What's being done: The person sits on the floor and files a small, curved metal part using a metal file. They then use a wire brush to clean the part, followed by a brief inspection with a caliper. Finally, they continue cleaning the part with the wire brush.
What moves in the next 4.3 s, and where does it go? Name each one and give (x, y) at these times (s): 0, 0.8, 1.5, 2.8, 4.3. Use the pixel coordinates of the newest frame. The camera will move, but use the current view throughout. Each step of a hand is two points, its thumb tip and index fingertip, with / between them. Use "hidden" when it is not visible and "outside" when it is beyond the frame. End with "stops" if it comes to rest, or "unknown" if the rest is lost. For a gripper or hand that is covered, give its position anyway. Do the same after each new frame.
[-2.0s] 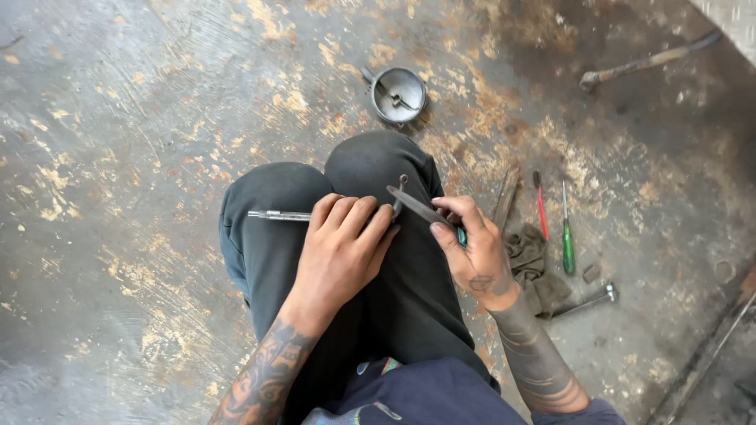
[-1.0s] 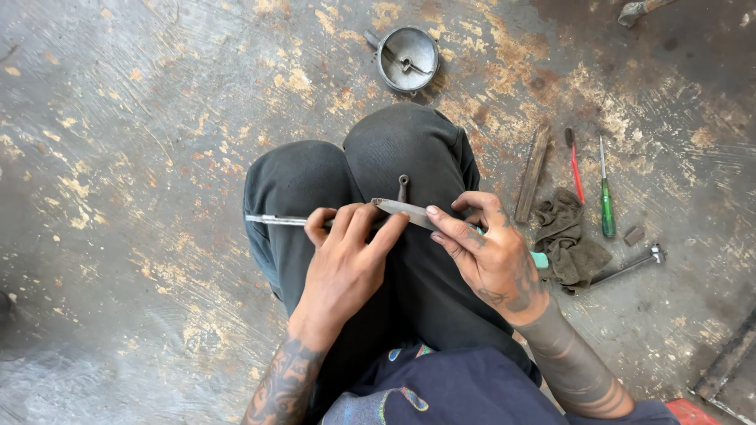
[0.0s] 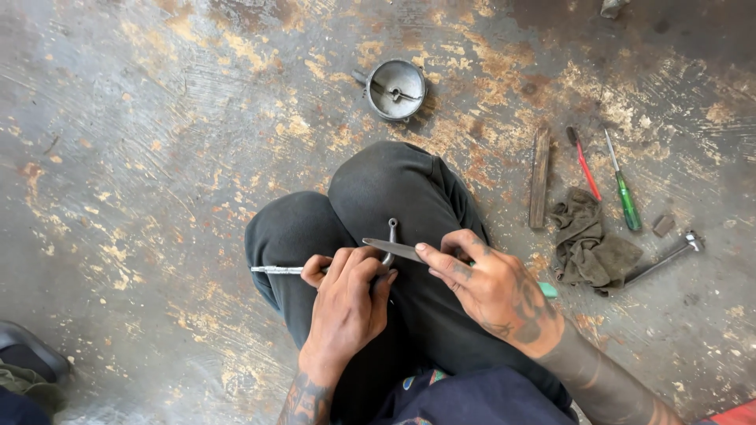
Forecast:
left hand: (389, 275)/(382, 269) (391, 271)/(378, 276) (398, 268)/(374, 280) (386, 271)/(366, 279) (390, 271)/(372, 276)
right hand: (440, 270)/(418, 246) (439, 272)/(422, 253) (433, 262)/(418, 254) (444, 265)/(433, 244) (440, 275)/(420, 239)

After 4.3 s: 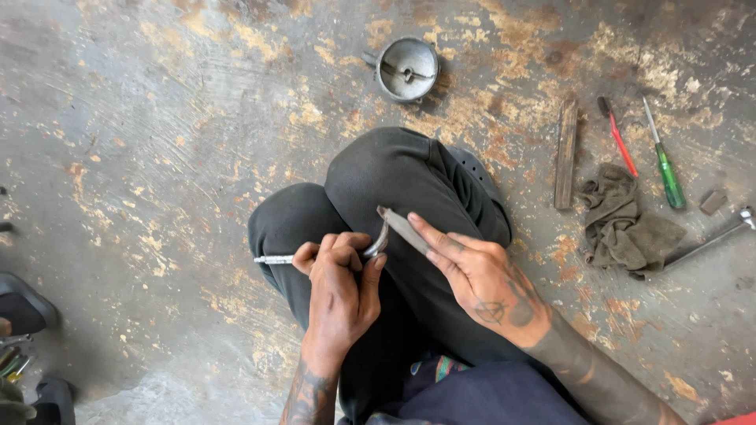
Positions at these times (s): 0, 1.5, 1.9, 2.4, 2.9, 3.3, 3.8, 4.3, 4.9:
file blade with teal handle: (418, 241) (420, 239) (419, 245) (422, 238) (421, 246) (437, 236) (403, 218) (406, 221) (399, 216)
left hand: (381, 255)/(360, 262) (380, 254)/(360, 260) (381, 254)/(361, 260) (383, 253)/(361, 259) (372, 249)/(354, 247) (386, 262)/(379, 251) (386, 258)/(380, 256) (374, 261)/(379, 272) (389, 257)/(375, 272)
right hand: (432, 257)/(410, 221) (435, 254)/(411, 216) (438, 262)/(409, 222) (442, 253)/(410, 212) (437, 262)/(413, 225) (452, 249)/(428, 206) (447, 228)/(398, 205) (444, 233)/(401, 212) (442, 228)/(392, 207)

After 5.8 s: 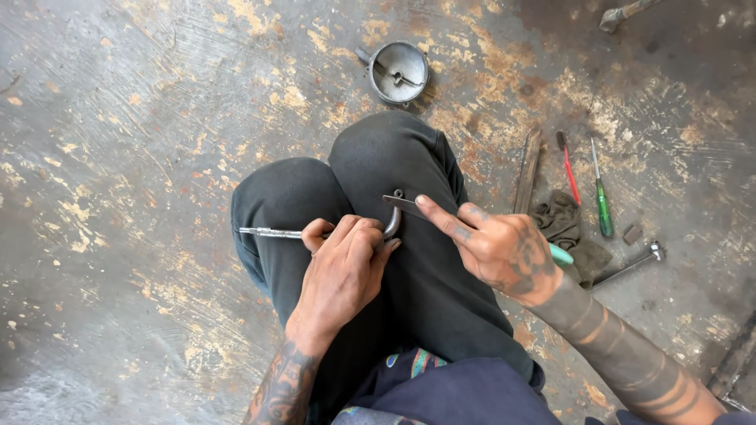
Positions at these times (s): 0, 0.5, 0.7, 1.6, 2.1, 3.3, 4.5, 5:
bent metal rod with eyelet: (387, 233) (387, 233) (385, 231) (390, 227) (391, 228) (392, 233) (403, 242) (375, 251)
file blade with teal handle: (419, 210) (420, 208) (419, 214) (414, 210) (415, 211) (414, 198) (461, 224) (427, 238)
left hand: (397, 238)/(380, 247) (399, 238)/(378, 248) (399, 235)/(377, 246) (402, 233)/(384, 243) (401, 232)/(385, 245) (396, 242)/(389, 242) (373, 273)/(384, 242) (350, 297)/(399, 296)
right hand: (454, 226)/(414, 200) (452, 220)/(415, 197) (450, 229)/(410, 201) (454, 228)/(408, 203) (462, 230)/(413, 206) (455, 212)/(414, 185) (467, 239)/(461, 200) (445, 251)/(424, 216)

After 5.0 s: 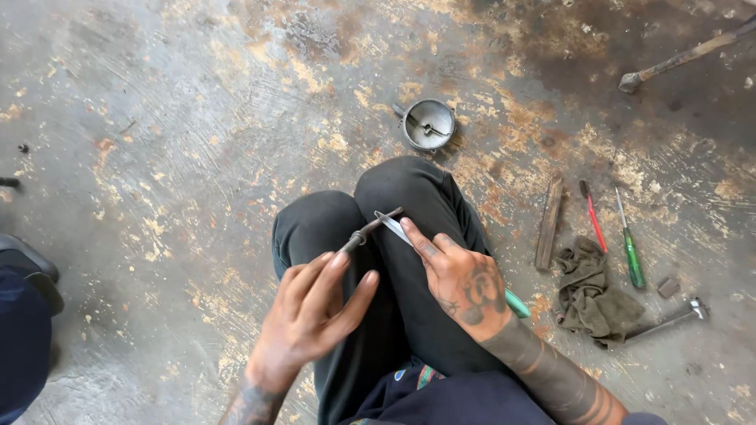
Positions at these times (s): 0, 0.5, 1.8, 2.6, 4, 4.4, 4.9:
bent metal rod with eyelet: (357, 238) (362, 260) (385, 226) (394, 222) (393, 224) stops
file blade with teal handle: (406, 237) (401, 236) (451, 216) (420, 214) (423, 219) (412, 228) (404, 229)
left hand: (335, 279)/(373, 275) (382, 253)/(377, 242) (395, 262)/(402, 236) (394, 268)/(406, 240) (391, 261)/(404, 242) (394, 262)/(404, 241) (390, 266)/(399, 239)
right hand: (423, 251)/(404, 217) (416, 245)/(392, 218) (456, 231)/(452, 192) (443, 239)/(422, 195) (440, 246)/(419, 205) (433, 257)/(411, 219) (434, 260)/(409, 220)

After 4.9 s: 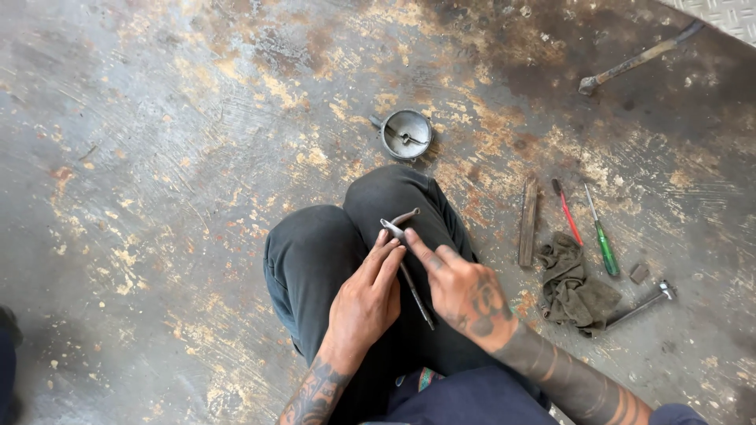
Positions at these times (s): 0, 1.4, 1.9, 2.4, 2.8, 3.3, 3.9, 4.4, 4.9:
bent metal rod with eyelet: (391, 237) (384, 248) (398, 254) (401, 248) stops
file blade with teal handle: (404, 237) (429, 242) (441, 245) (440, 250) (444, 251) (448, 246) (441, 251) (441, 246) (431, 255)
left hand: (392, 276)/(401, 247) (393, 256)/(383, 238) (402, 261)/(395, 248) (408, 253)/(397, 247) stops
right hand: (436, 266)/(409, 227) (442, 259)/(424, 221) (454, 260)/(430, 225) (447, 265)/(429, 230) (456, 263)/(436, 236) (457, 258)/(437, 230) (457, 263)/(436, 238) (461, 264)/(438, 234) (455, 271)/(427, 244)

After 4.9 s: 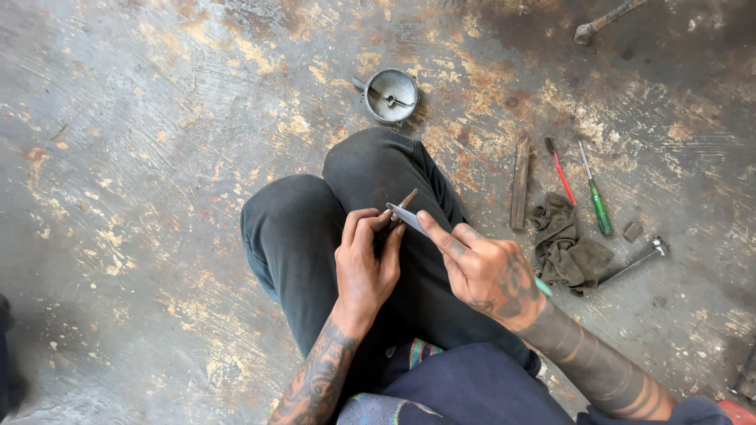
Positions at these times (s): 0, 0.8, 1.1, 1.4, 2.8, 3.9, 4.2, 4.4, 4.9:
bent metal rod with eyelet: (393, 217) (396, 219) (394, 222) (399, 219) (389, 228) (402, 238) stops
file blade with teal handle: (421, 226) (425, 222) (455, 223) (469, 229) (433, 250) (448, 260) stops
left hand: (402, 223)/(390, 221) (405, 225)/(391, 225) (403, 225)/(387, 223) (408, 225)/(400, 211) (376, 232)/(386, 217) (414, 256)/(414, 210) stops
right hand: (447, 242)/(417, 215) (443, 239)/(417, 206) (468, 230)/(437, 197) (475, 237)/(456, 209) (443, 266)/(423, 225) (463, 277)/(436, 242) (463, 283)/(435, 244) stops

